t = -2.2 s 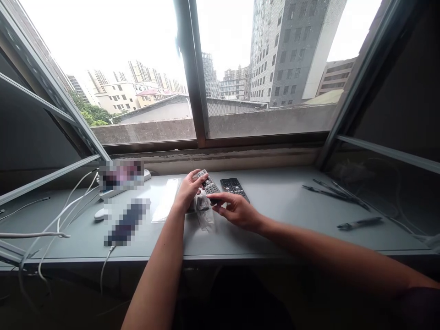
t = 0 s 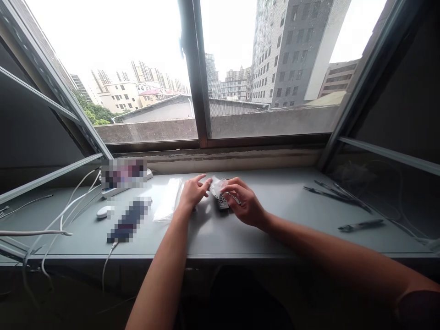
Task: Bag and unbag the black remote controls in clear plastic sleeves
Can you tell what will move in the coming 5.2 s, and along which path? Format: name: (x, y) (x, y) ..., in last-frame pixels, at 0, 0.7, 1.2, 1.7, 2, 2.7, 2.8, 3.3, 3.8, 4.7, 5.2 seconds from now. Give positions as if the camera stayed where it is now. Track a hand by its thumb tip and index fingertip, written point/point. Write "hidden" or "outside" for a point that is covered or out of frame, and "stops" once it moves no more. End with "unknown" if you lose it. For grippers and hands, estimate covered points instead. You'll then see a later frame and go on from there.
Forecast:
black remote control: (218, 191) (214, 190) (216, 198) (218, 200) (220, 199) (222, 204) (223, 206) (229, 194) (222, 216) (227, 199) (226, 202)
clear plastic sleeve: (217, 189) (214, 187) (219, 203) (217, 196) (214, 191) (199, 175) (190, 175) (198, 184) (192, 176) (176, 182) (169, 183)
left hand: (211, 179)/(210, 181) (205, 176)/(207, 177) (207, 173)/(214, 177) (203, 171)/(213, 176) (208, 174)/(215, 179) (198, 168)/(204, 171) (185, 167)/(193, 167) (192, 169)/(201, 169) (191, 168)/(199, 168) (183, 175)/(179, 160) (166, 179)/(162, 173)
right hand: (226, 195)/(220, 193) (227, 185)/(221, 180) (216, 211)/(216, 209) (215, 209)/(217, 212) (216, 204)/(217, 207) (216, 205)/(216, 205) (216, 205)/(215, 206) (223, 189)/(215, 187) (217, 219)/(214, 220) (222, 197)/(212, 193) (220, 201)/(214, 199)

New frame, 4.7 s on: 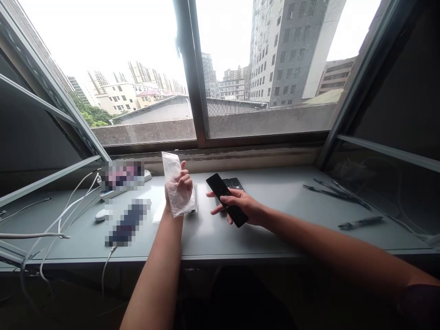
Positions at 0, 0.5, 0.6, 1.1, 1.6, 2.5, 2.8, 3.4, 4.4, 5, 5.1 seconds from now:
black remote control: (227, 200) (225, 203) (225, 203) (225, 198) (214, 181) (218, 178) (214, 174) (219, 191) (218, 181) stops
clear plastic sleeve: (175, 183) (168, 184) (166, 192) (167, 199) stops
left hand: (182, 176)/(178, 161) (165, 181)/(161, 175) (163, 188)/(160, 181) (203, 175)/(204, 177) (200, 163)/(208, 164) (207, 169)/(213, 166) (205, 167)/(219, 166) (213, 192)/(224, 185) (212, 174)/(219, 171) (207, 168)/(218, 171) (207, 169)/(218, 170)
right hand: (221, 198)/(212, 194) (220, 202)/(213, 200) (219, 203)/(214, 202) (220, 193)/(215, 195) (227, 185)/(218, 191) (228, 183)/(220, 190) (224, 187)/(225, 187) (217, 200)/(218, 191) (218, 195)/(216, 195) (219, 193)/(215, 200) (219, 194)/(214, 200)

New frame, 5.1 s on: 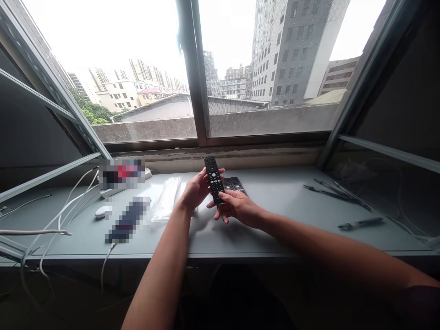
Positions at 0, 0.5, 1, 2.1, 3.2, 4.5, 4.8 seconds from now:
black remote control: (214, 181) (215, 179) (211, 222) (211, 195) (210, 194) (209, 203) (209, 203)
black remote control: hidden hidden hidden hidden (192, 192) (218, 195) (219, 197)
clear plastic sleeve: hidden hidden hidden hidden (192, 194) (218, 195) (221, 202)
left hand: (207, 167)/(218, 169) (206, 167)/(219, 169) (203, 204)/(202, 200) (202, 174)/(204, 173) (199, 183)/(197, 183) (209, 168)/(215, 175) (208, 170)/(214, 173)
right hand: (218, 193)/(214, 199) (217, 196)/(214, 193) (215, 213)/(210, 202) (213, 214)/(205, 206) (215, 211)/(209, 205) (215, 197)/(217, 202) (215, 199)/(218, 203)

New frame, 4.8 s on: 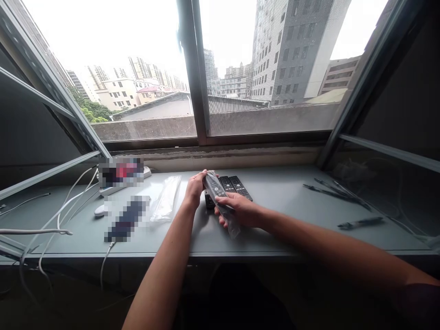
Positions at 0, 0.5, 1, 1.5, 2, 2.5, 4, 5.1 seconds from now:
black remote control: (219, 196) (218, 194) (219, 198) (224, 203) (227, 206) (234, 198) (228, 206) (228, 183)
clear plastic sleeve: (221, 201) (216, 192) (214, 187) (207, 177) (199, 175) (200, 180) (162, 191) (167, 197)
left hand: (209, 169)/(214, 172) (198, 163)/(209, 163) (203, 166)/(215, 166) (203, 167)/(213, 169) (198, 168)/(203, 167) (198, 170)/(203, 167) (170, 189)/(164, 185) (215, 162)/(218, 165)
right hand: (215, 197)/(218, 202) (215, 202)/(216, 204) (214, 204)/(215, 205) (214, 201)/(216, 202) (215, 199)/(216, 202) (222, 186)/(216, 184) (216, 198)/(208, 199) (232, 179)/(219, 184)

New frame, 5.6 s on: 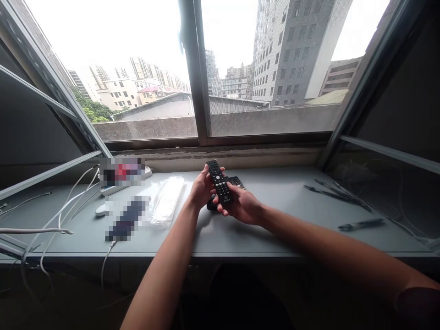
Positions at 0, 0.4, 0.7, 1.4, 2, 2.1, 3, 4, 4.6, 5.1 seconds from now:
black remote control: (219, 182) (216, 179) (220, 181) (220, 202) (218, 178) (217, 177) (217, 187) (223, 196) (221, 202) (214, 186)
left hand: (208, 163)/(223, 169) (204, 163)/(215, 159) (214, 182)/(226, 174) (211, 210)/(227, 201) (212, 168)/(221, 164) (211, 167)/(220, 163) (210, 188)/(223, 179) (213, 193)/(228, 195) (211, 209)/(233, 197) (220, 179)/(222, 181)
right hand: (228, 183)/(213, 191) (226, 183)/(215, 190) (225, 188)/(219, 194) (220, 195)/(218, 199) (226, 183)/(214, 191) (225, 184)/(213, 188) (222, 188)/(212, 200) (217, 214)/(213, 204) (216, 220)/(211, 210) (213, 213)/(210, 208)

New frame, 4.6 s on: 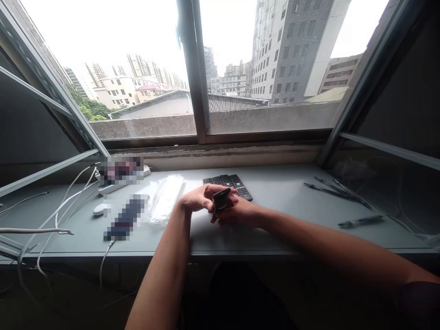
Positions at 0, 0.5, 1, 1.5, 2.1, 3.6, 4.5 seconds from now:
black remote control: hidden hidden (221, 188) (221, 188) (221, 190) (209, 192) (209, 192)
black remote control: (208, 182) (208, 182) (208, 182) (208, 182) (214, 192) (199, 193) (198, 195)
black remote control: (221, 200) (213, 184) (212, 183) (195, 194) (205, 192) (191, 195) hidden
left hand: (211, 208)/(232, 195) (219, 176)/(221, 179) (207, 164)/(215, 166) (191, 178)/(193, 179) (210, 182)/(210, 179) (192, 178)/(185, 178) (191, 178)/(187, 177)
right hand: (216, 218)/(211, 208) (213, 211)/(209, 206) (214, 206)/(208, 207) (215, 198)/(208, 202) (219, 205)/(219, 186) stops

